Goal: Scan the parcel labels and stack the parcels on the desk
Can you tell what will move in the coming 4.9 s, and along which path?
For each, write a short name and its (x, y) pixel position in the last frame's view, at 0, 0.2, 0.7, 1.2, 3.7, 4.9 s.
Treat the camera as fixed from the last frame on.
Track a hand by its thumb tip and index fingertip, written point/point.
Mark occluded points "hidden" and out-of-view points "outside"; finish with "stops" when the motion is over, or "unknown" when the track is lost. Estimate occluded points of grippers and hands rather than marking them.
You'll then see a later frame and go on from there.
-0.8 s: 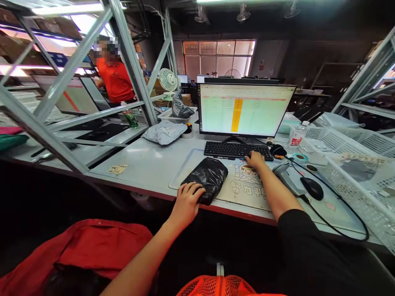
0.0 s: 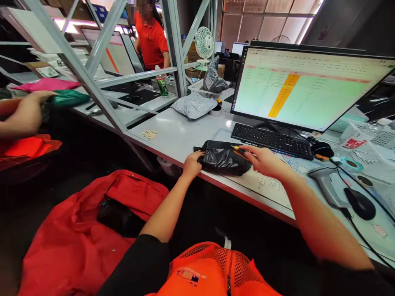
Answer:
pink and white product box: hidden hidden hidden hidden (228, 154) (246, 178)
black and yellow utility knife: (241, 150) (216, 144) (284, 172) (293, 184) stops
gray barcode scanner: (328, 186) (328, 186) (328, 186) (328, 186) (328, 186) (297, 155)
left hand: (196, 163)/(206, 155) (196, 164)/(206, 155) (216, 153)/(219, 146) (227, 156)/(220, 160) (218, 171)/(210, 154) (228, 186)/(228, 170)
right hand: (246, 153)/(239, 149) (220, 144)/(216, 145) (288, 176)/(287, 168) (229, 144)/(228, 139) (336, 189)/(350, 187) (289, 164)/(298, 168)

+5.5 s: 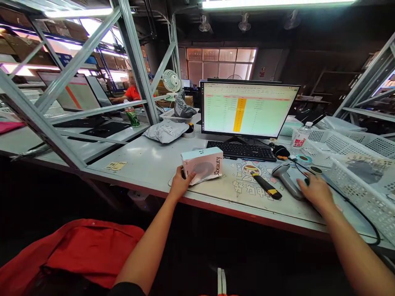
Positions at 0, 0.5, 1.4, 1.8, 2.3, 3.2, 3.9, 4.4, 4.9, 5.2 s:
pink and white product box: (202, 165) (202, 165) (201, 166) (203, 167) (232, 210) (236, 233) hidden hidden hidden hidden
black computer mouse: (308, 181) (313, 185) (312, 186) (313, 186) (315, 189) stops
left hand: (195, 172)/(187, 167) (194, 173)/(186, 169) (193, 173)/(186, 170) (194, 177)/(183, 165) (220, 216)/(213, 202) (230, 229)/(222, 220) (185, 195)/(190, 193) (170, 156)/(171, 155) (168, 150)/(167, 148) (172, 156)/(168, 155)
right hand: (296, 179)/(302, 174) (308, 186)/(313, 179) (310, 186)/(311, 181) (314, 178)/(323, 171) (256, 225)/(256, 200) (249, 287)/(253, 244) unknown

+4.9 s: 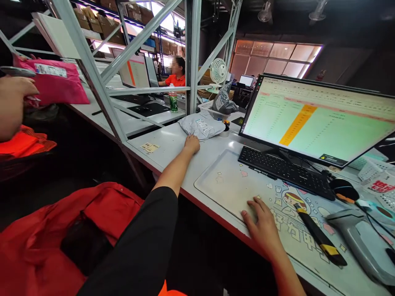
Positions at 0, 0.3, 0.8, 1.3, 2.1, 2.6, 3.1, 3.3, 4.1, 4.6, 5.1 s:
gray barcode scanner: (361, 243) (361, 243) (361, 243) (361, 243) (361, 243) (361, 243) (359, 230) (359, 224) (340, 225) (368, 247) (368, 247)
light gray plastic mailer: (202, 126) (202, 129) (202, 130) (213, 184) (207, 182) (220, 189) (226, 193) (226, 193) (224, 192) (222, 190) (222, 190)
left hand: (200, 145)/(199, 141) (203, 152)/(198, 150) (203, 150)/(200, 147) (228, 208)/(231, 199) (228, 207)/(214, 179) (230, 196)/(222, 175) (237, 209)/(226, 177) (237, 209)/(226, 178) (235, 207)/(226, 178) (233, 202)/(224, 177) (232, 201)/(224, 177)
right hand: (244, 211)/(246, 204) (244, 213)/(246, 205) (246, 212)/(246, 205) (257, 209)/(254, 201) (227, 196)/(235, 178) (245, 213)/(251, 191) unknown

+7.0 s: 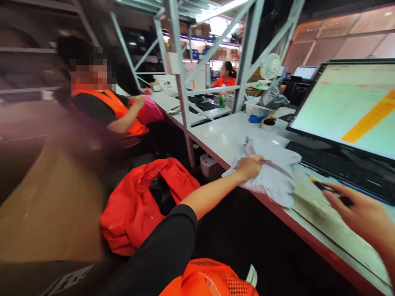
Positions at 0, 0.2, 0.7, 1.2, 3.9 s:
black and yellow utility knife: (333, 193) (296, 177) (353, 203) (372, 209) (372, 209)
light gray plastic mailer: (269, 170) (266, 167) (264, 169) (262, 165) hidden
left hand: (265, 162)/(264, 162) (263, 155)/(265, 157) (263, 156)/(262, 158) (266, 145)/(266, 149) (295, 201)/(297, 198)
right hand: (317, 190)/(312, 184) (288, 178)/(282, 173) (346, 202)/(348, 195) (257, 170)/(260, 171) outside

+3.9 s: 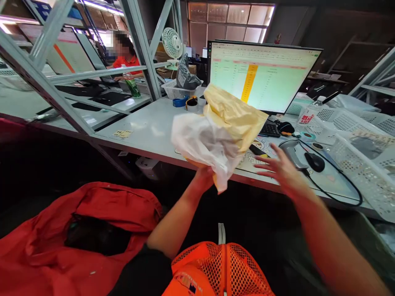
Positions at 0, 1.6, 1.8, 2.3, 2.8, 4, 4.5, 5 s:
gray barcode scanner: (293, 153) (281, 150) (268, 154) (292, 149) (296, 155) stops
yellow and translucent bag: (221, 133) (202, 146) (204, 145) (202, 146) (201, 147) hidden (205, 149) (204, 149)
left hand: (220, 163)/(224, 159) (250, 188)/(248, 168) (251, 190)/(248, 169) (231, 176)/(228, 154) (229, 175)/(227, 154) unknown
right hand: (270, 158)/(269, 145) (278, 161)/(284, 163) (270, 172)/(271, 168) (286, 154)/(296, 153) (258, 133)/(258, 128) (307, 162)/(312, 156) unknown

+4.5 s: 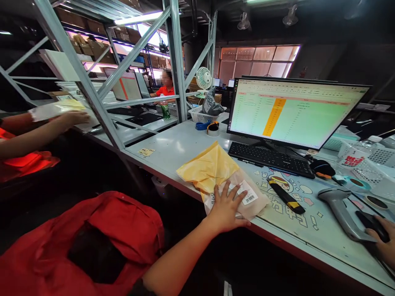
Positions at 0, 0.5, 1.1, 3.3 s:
black computer mouse: (376, 227) (376, 227) (376, 225) outside
yellow and translucent bag: (220, 181) (220, 180) (219, 180) (232, 237)

